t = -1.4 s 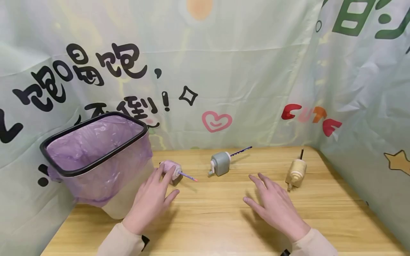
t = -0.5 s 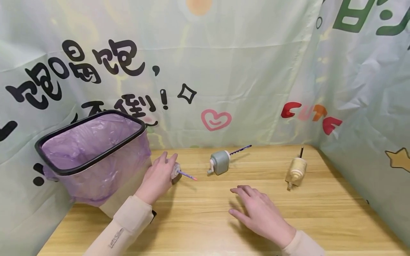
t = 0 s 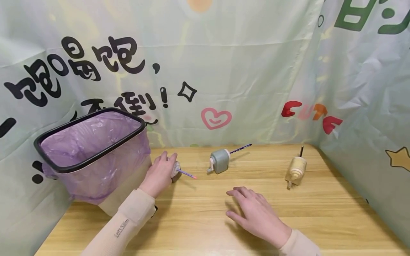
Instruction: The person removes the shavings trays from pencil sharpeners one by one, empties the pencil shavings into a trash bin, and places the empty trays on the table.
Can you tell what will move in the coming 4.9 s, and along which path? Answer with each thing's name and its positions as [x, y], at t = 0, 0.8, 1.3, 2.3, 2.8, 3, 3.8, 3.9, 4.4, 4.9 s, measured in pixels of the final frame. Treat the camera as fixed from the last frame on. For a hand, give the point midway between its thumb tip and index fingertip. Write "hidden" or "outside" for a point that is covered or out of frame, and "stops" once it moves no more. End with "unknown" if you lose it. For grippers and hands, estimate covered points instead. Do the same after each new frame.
purple pencil sharpener with pencil: [174, 169] [175, 169] [175, 169] [182, 180] [186, 186] [188, 188] [195, 187] [196, 187] [200, 189] [204, 194]
clear plastic shavings tray: [176, 177] [176, 177] [176, 176] [185, 187] [190, 194] [193, 196] [203, 197] [204, 197] [209, 200] [214, 204]
left hand: [174, 166] [178, 167] [177, 169] [182, 183] [190, 189] [193, 192] [200, 190] [201, 190] [204, 192] [209, 196]
right hand: [231, 204] [230, 206] [231, 207] [233, 208] [234, 209] [234, 208] [233, 202] [232, 200] [228, 196] [226, 198]

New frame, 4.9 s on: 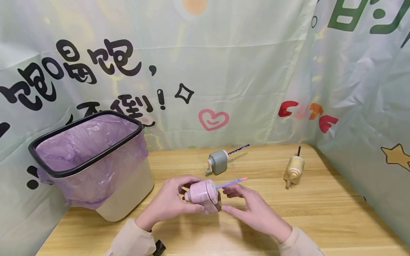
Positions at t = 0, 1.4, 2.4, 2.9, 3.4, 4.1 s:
right hand: [225, 198] [221, 205] [220, 207] [222, 205] stops

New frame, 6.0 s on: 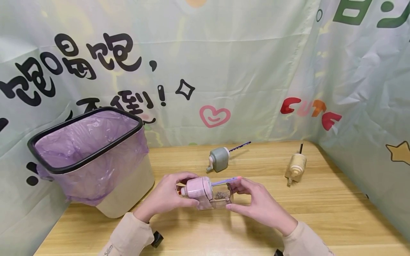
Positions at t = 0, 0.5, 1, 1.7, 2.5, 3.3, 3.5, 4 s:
left hand: [204, 193] [202, 191] [199, 191] [197, 193] [199, 195] [200, 194] [196, 191] [173, 183]

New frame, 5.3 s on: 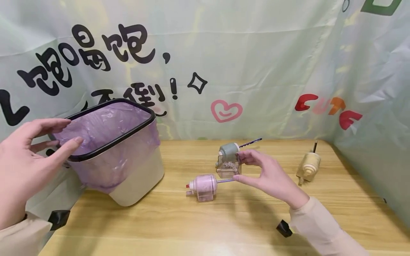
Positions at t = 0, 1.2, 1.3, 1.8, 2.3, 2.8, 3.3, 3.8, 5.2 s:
clear plastic shavings tray: [229, 165] [197, 129] [194, 126] [177, 112] [161, 104] [152, 106] [142, 112] [137, 114] hidden
left hand: [77, 129] [63, 133] [63, 133] [64, 134] [65, 135] [68, 139] stops
right hand: [239, 167] [208, 129] [205, 126] [186, 112] [169, 104] [157, 105] [146, 110] [139, 113] [127, 105]

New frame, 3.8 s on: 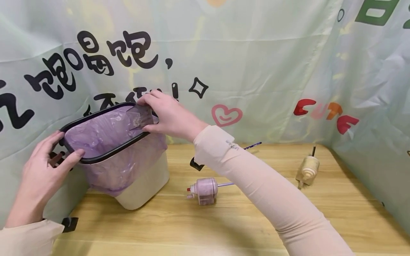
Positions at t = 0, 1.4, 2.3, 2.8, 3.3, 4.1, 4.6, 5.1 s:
clear plastic shavings tray: [141, 117] hidden hidden hidden hidden [154, 111] [167, 110] [179, 116]
left hand: [73, 142] [73, 142] [72, 142] [72, 142] [73, 142] [73, 140] [81, 138] [93, 139]
right hand: [143, 116] [132, 109] [132, 111] [132, 112] [137, 108] [157, 112] [171, 110] [186, 116]

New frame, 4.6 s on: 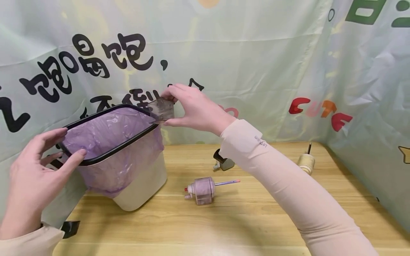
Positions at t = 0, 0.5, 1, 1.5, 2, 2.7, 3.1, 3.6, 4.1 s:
clear plastic shavings tray: [161, 111] [174, 116] [186, 120] [198, 126] [208, 131] [218, 138] [225, 142] [231, 149] [236, 157]
left hand: [77, 140] [89, 141] [109, 141] [122, 143] [128, 143] [137, 144] [145, 146] [161, 149] [172, 152]
right hand: [166, 111] [180, 116] [191, 120] [206, 127] [216, 131] [226, 138] [233, 142] [238, 149] [244, 157]

